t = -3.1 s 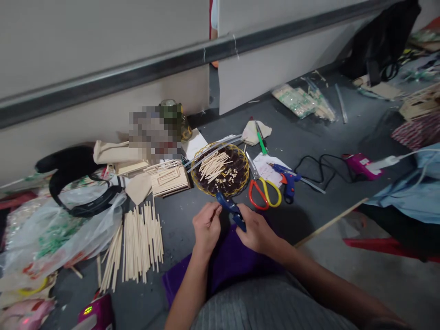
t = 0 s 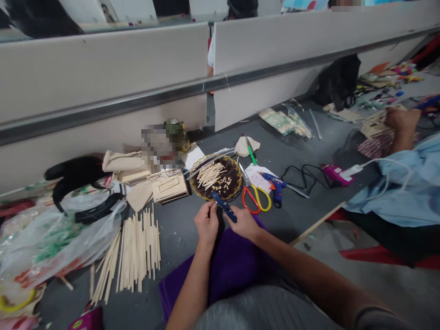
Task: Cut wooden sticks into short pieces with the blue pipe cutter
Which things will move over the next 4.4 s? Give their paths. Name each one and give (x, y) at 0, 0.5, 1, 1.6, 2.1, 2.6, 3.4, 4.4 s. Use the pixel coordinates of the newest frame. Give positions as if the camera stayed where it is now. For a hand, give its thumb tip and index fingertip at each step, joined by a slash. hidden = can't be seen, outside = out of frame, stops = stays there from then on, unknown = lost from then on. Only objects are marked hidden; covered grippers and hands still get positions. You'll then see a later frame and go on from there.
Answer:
blue pipe cutter: (224, 206) (229, 207) (227, 213) (229, 217) (229, 219) (229, 219) (226, 220) (249, 201)
short wooden stick: (214, 205) (209, 202) hidden hidden hidden hidden hidden (201, 205)
left hand: (214, 206)/(218, 206) (209, 203)/(213, 206) (216, 208)/(219, 214) (219, 211)/(224, 215) (220, 213)/(224, 218) (218, 212)/(222, 217) (219, 213)/(220, 217) (205, 205)/(202, 206)
right hand: (226, 217)/(227, 219) (229, 223)/(226, 218) (235, 223)/(230, 205) (239, 226)/(233, 206) (238, 228)/(232, 208) (236, 226)/(236, 226) (236, 226)/(230, 212) (241, 216)/(240, 209)

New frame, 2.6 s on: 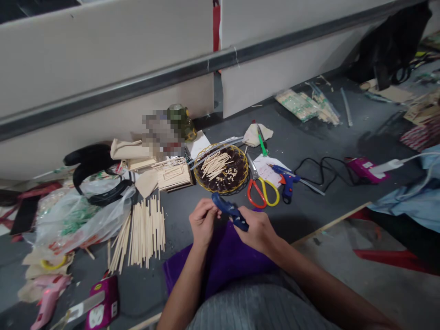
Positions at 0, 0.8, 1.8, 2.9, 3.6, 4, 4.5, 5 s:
blue pipe cutter: (229, 211) (226, 212) (251, 194) (239, 204) (229, 210) (229, 210) (231, 212) (229, 208)
short wooden stick: hidden hidden (200, 195) (214, 189) hidden hidden hidden (219, 203)
left hand: (217, 205)/(221, 210) (218, 205)/(219, 209) (204, 197)/(203, 197) (215, 191)/(216, 191) (218, 204)/(223, 204) (219, 204)/(224, 208) (220, 204)/(226, 207) (220, 202)/(220, 205)
right hand: (236, 218)/(236, 219) (236, 219)/(231, 204) (241, 209)/(242, 202) (236, 215)/(235, 212) (235, 218)/(230, 204) (235, 219)/(230, 203) (235, 219)/(232, 214) (233, 216)/(231, 212)

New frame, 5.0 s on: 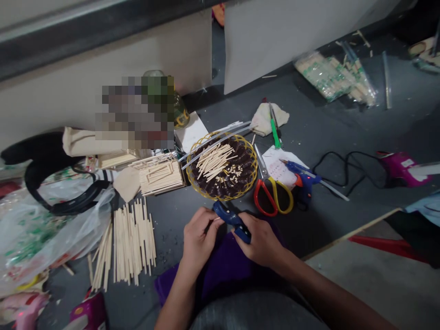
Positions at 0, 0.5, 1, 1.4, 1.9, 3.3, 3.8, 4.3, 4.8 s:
blue pipe cutter: (232, 220) (234, 228) (236, 232) (233, 223) (236, 217) (231, 211) (230, 206) (239, 208) (254, 220)
short wooden stick: (220, 220) (219, 233) (221, 228) (221, 224) (222, 219) (217, 207) (216, 202) (211, 202) (218, 213)
left hand: (221, 218)/(222, 223) (221, 229)/(227, 237) (222, 235)/(222, 254) (222, 223)/(221, 241) (223, 219)/(228, 222) (219, 207)/(222, 216) (216, 203)/(220, 212) (211, 203)/(216, 206) (217, 215)/(222, 215)
right hand: (238, 231)/(234, 226) (243, 242)/(235, 228) (241, 245)/(237, 232) (239, 235)/(237, 229) (240, 231)/(239, 229) (233, 222)/(236, 222) (233, 217)/(234, 219) (237, 225)/(238, 223) (248, 238)/(245, 229)

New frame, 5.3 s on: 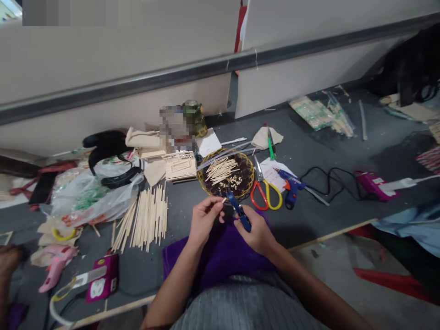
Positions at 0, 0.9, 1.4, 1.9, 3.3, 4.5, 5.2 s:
blue pipe cutter: (239, 210) (255, 206) (257, 204) (259, 200) (244, 203) (230, 210) (229, 202)
short wooden stick: hidden hidden (220, 176) (213, 183) (221, 194) (215, 207) (219, 196)
left hand: (224, 203)/(224, 202) (233, 182)/(233, 183) (224, 180)/(224, 182) (213, 183)/(216, 188) (224, 195)/(223, 195) (222, 203)/(224, 212) (222, 195)/(223, 200)
right hand: (238, 220)/(236, 216) (247, 219)/(243, 209) (249, 218)/(243, 209) (250, 213)/(246, 205) (239, 212)/(237, 208) (235, 221)/(230, 205) (234, 211)/(230, 204)

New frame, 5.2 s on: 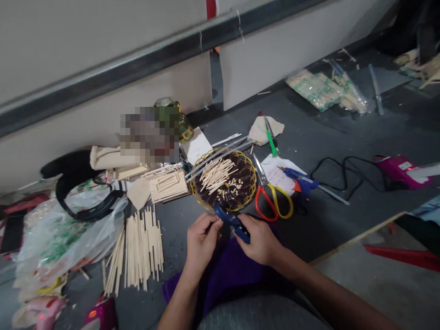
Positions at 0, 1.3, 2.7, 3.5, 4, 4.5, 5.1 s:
blue pipe cutter: (232, 222) (234, 221) (235, 225) (231, 216) (231, 215) (260, 211) (251, 222)
short wooden stick: (218, 221) (221, 220) (221, 225) (218, 214) (217, 213) (215, 217) (229, 247)
left hand: (221, 220)/(224, 226) (223, 220)/(226, 224) (223, 224)/(222, 237) (219, 212)/(221, 221) (219, 212)/(222, 220) (219, 222)/(219, 217) (230, 249)/(231, 243)
right hand: (239, 232)/(233, 224) (238, 230)/(236, 228) (238, 235)/(238, 233) (236, 228)/(232, 225) (235, 227)/(235, 226) (251, 230)/(248, 223) (239, 245)/(241, 232)

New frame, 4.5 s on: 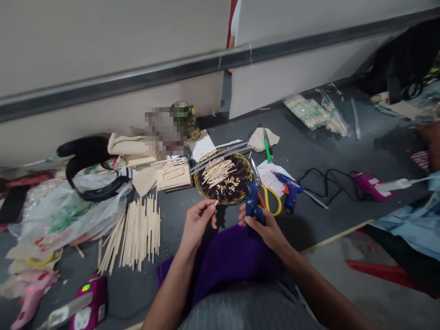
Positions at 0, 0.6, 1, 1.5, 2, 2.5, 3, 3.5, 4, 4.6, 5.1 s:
blue pipe cutter: (253, 202) (245, 209) (250, 203) (243, 211) (228, 226) (227, 225) (225, 221) (225, 214) (226, 222) (227, 212) (227, 220)
short wooden stick: (214, 204) (225, 226) (231, 226) (219, 216) hidden hidden hidden (215, 213) (216, 225) (217, 210) (216, 220)
left hand: (218, 206)/(218, 205) (227, 226)/(227, 225) (207, 217)/(209, 234) (221, 218)/(221, 219) (220, 221)/(222, 225) (217, 221)/(219, 233) (218, 217)/(219, 228) (218, 211)/(219, 213) (218, 222)/(223, 229) (220, 209)/(222, 212) (220, 216)/(220, 227)
right hand: (245, 216)/(242, 212) (233, 226)/(236, 217) (233, 221)/(238, 213) (237, 225)/(236, 218) (236, 237)/(229, 219) (234, 239)/(227, 220) (231, 231)/(227, 222) (230, 225)/(228, 219) (233, 234)/(228, 224) (230, 222)/(230, 220) (232, 230)/(230, 225)

